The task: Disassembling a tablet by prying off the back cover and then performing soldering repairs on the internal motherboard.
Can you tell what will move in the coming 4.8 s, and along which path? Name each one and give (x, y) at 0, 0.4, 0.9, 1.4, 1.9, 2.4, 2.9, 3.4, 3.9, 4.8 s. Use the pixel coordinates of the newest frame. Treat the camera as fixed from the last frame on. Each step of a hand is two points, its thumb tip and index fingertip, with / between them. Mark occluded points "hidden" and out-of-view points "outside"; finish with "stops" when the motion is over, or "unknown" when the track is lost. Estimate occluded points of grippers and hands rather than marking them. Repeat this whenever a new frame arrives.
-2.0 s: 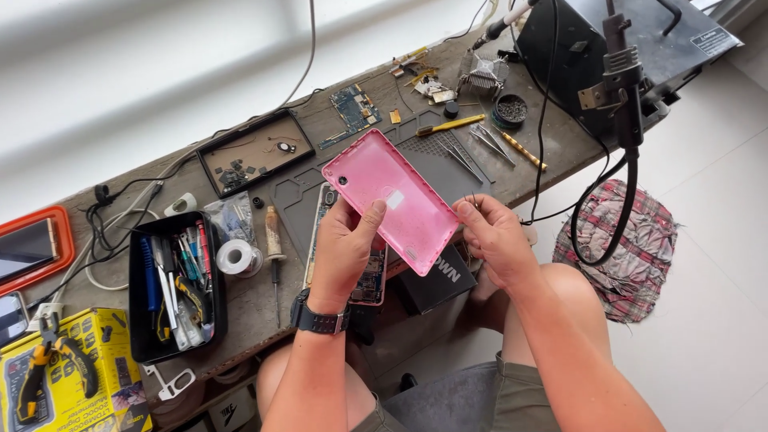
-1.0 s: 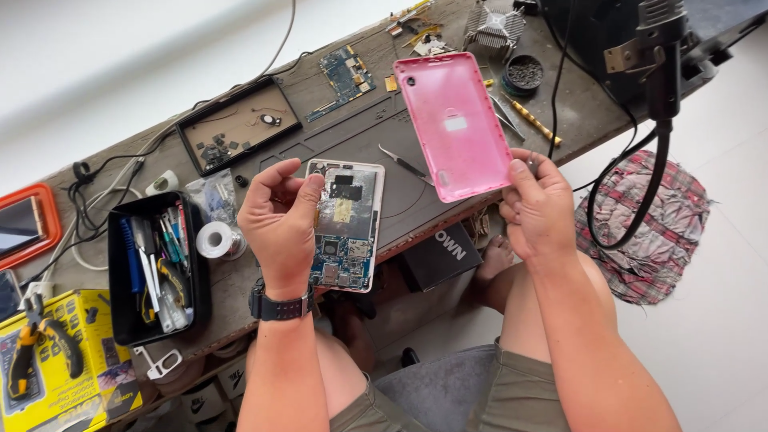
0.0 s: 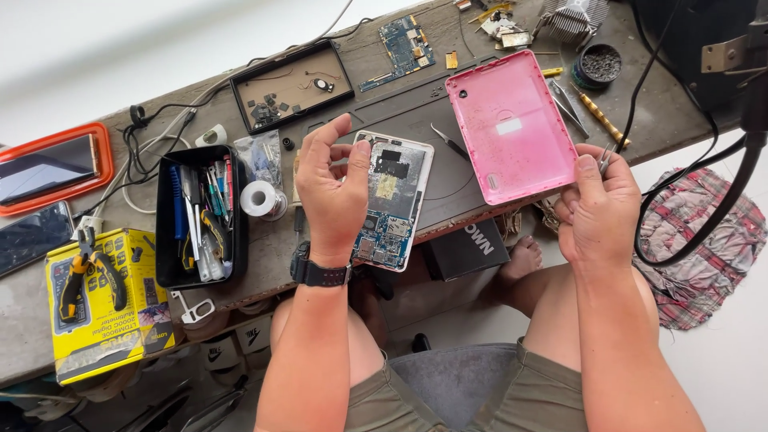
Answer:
pink-red tablet back cover: (511, 127) (513, 128) (535, 108) (470, 136) (426, 127) (418, 123) (420, 126) (424, 125) (429, 134) (485, 139)
silver metal tweezers: (606, 160) (609, 159) (629, 168) (569, 176) (453, 238) (444, 207) (439, 205) (441, 205) (464, 230) (593, 175)
left hand: (362, 145)/(351, 122) (359, 144)/(349, 124) (356, 144)/(347, 123) (404, 161)/(400, 137) (395, 157)/(400, 141) (392, 156)/(396, 141) (398, 157)/(401, 141) (402, 157)/(405, 143) (406, 157)/(408, 143) (467, 212)/(466, 167)
right hand: (582, 154)/(581, 156) (585, 156)/(584, 156) (613, 157)/(608, 152) (547, 174)/(543, 169) (427, 231)/(431, 202) (453, 211)/(447, 202) (451, 211)/(445, 202) (450, 210)/(445, 202) (448, 218)/(447, 205) (568, 170)/(570, 180)

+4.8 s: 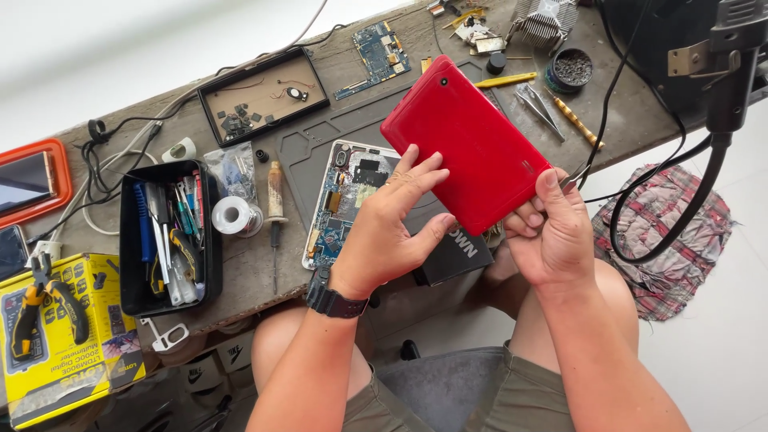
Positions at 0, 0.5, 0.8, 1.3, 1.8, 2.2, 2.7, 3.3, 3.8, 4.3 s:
pink-red tablet back cover: (466, 144) (463, 139) (462, 137) (461, 140) (461, 141) (462, 136) (428, 150) (354, 126) (526, 124) (491, 157)
silver metal tweezers: (574, 178) (573, 173) (571, 172) (565, 177) (567, 177) (571, 180) (518, 237) (530, 217) (620, 186) hidden
left hand: (450, 219)/(448, 173) (447, 215)/(444, 174) (446, 214)/(443, 176) (445, 207)/(444, 172) (440, 204)/(440, 172) (438, 201)/(438, 170) (413, 184)/(403, 140) (306, 162)/(306, 133) (400, 176)/(402, 156) (493, 237)/(488, 188)
right hand: (548, 172)/(551, 183) (547, 172)/(553, 180) (547, 171)/(555, 176) (543, 168)/(541, 175) (545, 167)/(542, 176) (544, 168)/(540, 168) (480, 215)/(482, 199) (511, 187)/(494, 171) (583, 165)/(579, 153) (545, 174)/(542, 157)

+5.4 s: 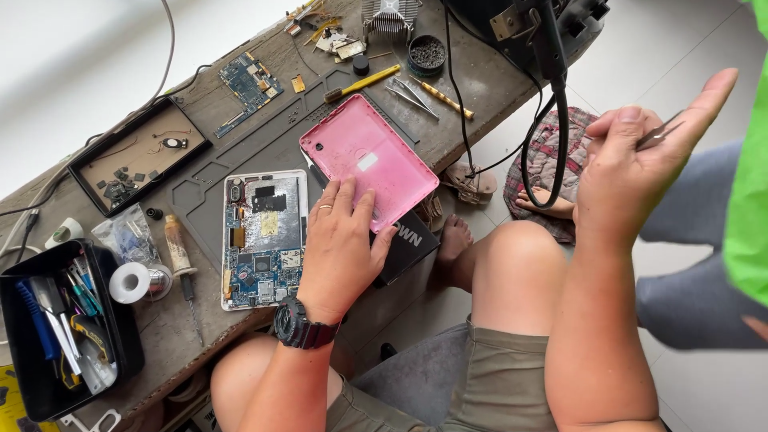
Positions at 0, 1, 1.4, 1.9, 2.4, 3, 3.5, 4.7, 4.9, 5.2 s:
pink-red tablet back cover: (368, 162) (362, 160) (383, 148) (565, 60) (651, 55) (665, 116) (628, 94) hidden hidden hidden
silver metal tweezers: (660, 130) (440, 179) (501, 170) (586, 157) (683, 142) (678, 197) (698, 188) outside (604, 230) (371, 212)
left hand: (391, 230)/(371, 193) (390, 229)/(368, 192) (389, 230)/(362, 189) (388, 236)/(366, 195) (390, 237)/(371, 194) (388, 234)/(368, 195) (388, 234)/(365, 197) (386, 225)/(372, 194) (385, 225)/(371, 197) (319, 201)/(307, 179)
right hand: (636, 114)/(729, 78) (420, 177)/(426, 164) (451, 160)/(444, 146) (536, 119)/(541, 110) (646, 113)/(643, 117) (639, 176)/(652, 174) (652, 166)/(668, 155) outside (479, 234)/(474, 221) (356, 216)/(347, 202)

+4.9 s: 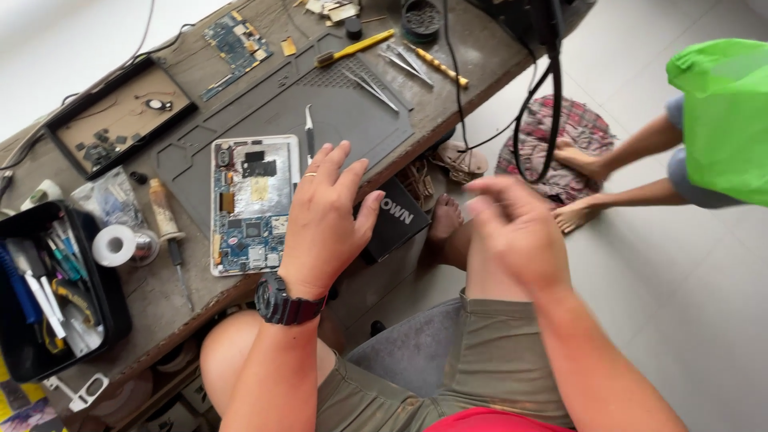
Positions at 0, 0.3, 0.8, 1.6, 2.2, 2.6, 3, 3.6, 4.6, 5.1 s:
opened tablet with exposed motherboard: (254, 205) (254, 205) (255, 204) (265, 202) (271, 201) (270, 199) (270, 199) (272, 201) stops
silver metal tweezers: (601, 195) (363, 178) (331, 163) (328, 173) (346, 146) (329, 126) (332, 121) hidden hidden hidden
black-grip curved tweezers: (310, 133) (310, 133) (310, 133) (310, 133) (304, 133) (304, 127) (313, 116) (335, 106) stops
left hand: (378, 192)/(364, 163) (311, 164)/(299, 141) (214, 174)/(221, 157) (201, 198)/(206, 177) (213, 208)/(209, 187) (239, 200)/(209, 183) (246, 199)/(205, 177) (216, 203)/(208, 185) (256, 176)/(231, 163) (302, 202)/(251, 152)
right hand: (473, 203)/(469, 189) (349, 183)/(340, 167) (321, 165)/(314, 158) (315, 170)/(311, 165) (339, 147)/(340, 143) (325, 130)/(322, 114) (336, 130)/(349, 126) (324, 194)/(315, 189) (328, 236)/(308, 232) (551, 212)/(546, 194)

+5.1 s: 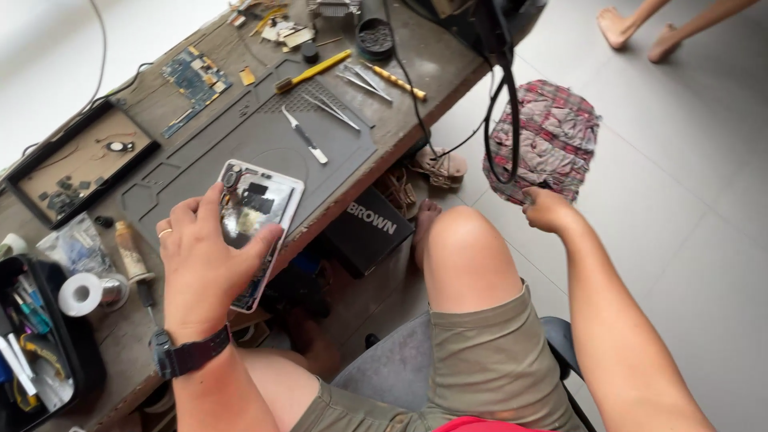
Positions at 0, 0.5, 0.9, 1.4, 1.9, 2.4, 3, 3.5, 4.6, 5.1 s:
opened tablet with exposed motherboard: (250, 230) (242, 229) (246, 231) (241, 227) (241, 228) (236, 236) stops
soldering iron: hidden hidden hidden hidden hidden hidden hidden outside (422, 9) (422, 11)
left hand: (273, 230)/(218, 185) (300, 256)/(238, 179) (296, 251)/(239, 177) (278, 257)/(239, 176) (276, 272)/(236, 180) (207, 208)/(175, 178) (144, 211)/(138, 189) (225, 191)/(225, 176) (228, 188)/(223, 167) (237, 189)/(230, 167)
right hand: (529, 210)/(523, 192) (528, 217)/(525, 211) (490, 222)/(493, 219) (459, 195)/(440, 185) (281, 174)/(262, 150) (290, 175)/(267, 158) (292, 169)/(273, 165) (280, 122)/(276, 118) outside/(426, 4) (414, 15)/(420, 4)

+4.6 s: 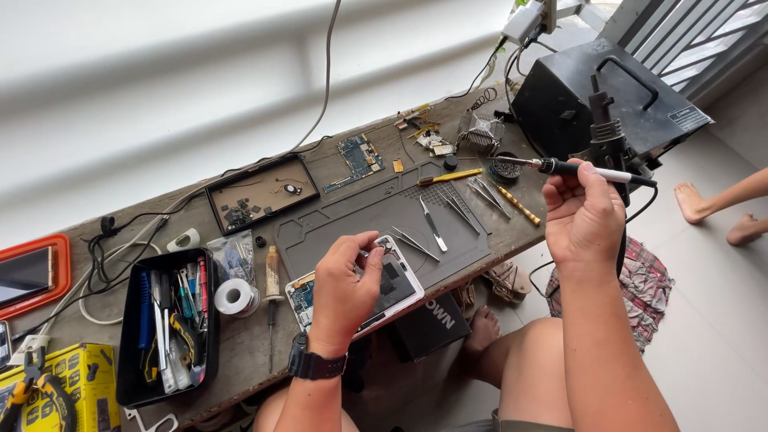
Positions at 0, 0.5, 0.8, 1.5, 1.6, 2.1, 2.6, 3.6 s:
silver metal tweezers: (415, 244) (415, 244) (415, 244) (415, 244) (415, 244) (415, 244) (415, 233) (428, 220)
soldering iron: (576, 169) (565, 166) (550, 168) (579, 195) (576, 201) (549, 214) (562, 231) (590, 257)
left hand: (377, 249)/(378, 232) (380, 252)/(380, 234) (382, 252)/(382, 233) (380, 253)/(381, 240) (381, 254)/(383, 241) (397, 250)/(398, 239) (454, 260)/(454, 250) (426, 248)/(421, 231)
right hand: (585, 165)/(572, 164) (552, 165)/(560, 159) (538, 168)/(544, 159) (589, 187)/(583, 194) (586, 192)/(582, 200) (552, 205)/(553, 209) (559, 220)/(557, 220) (582, 239)/(572, 236)

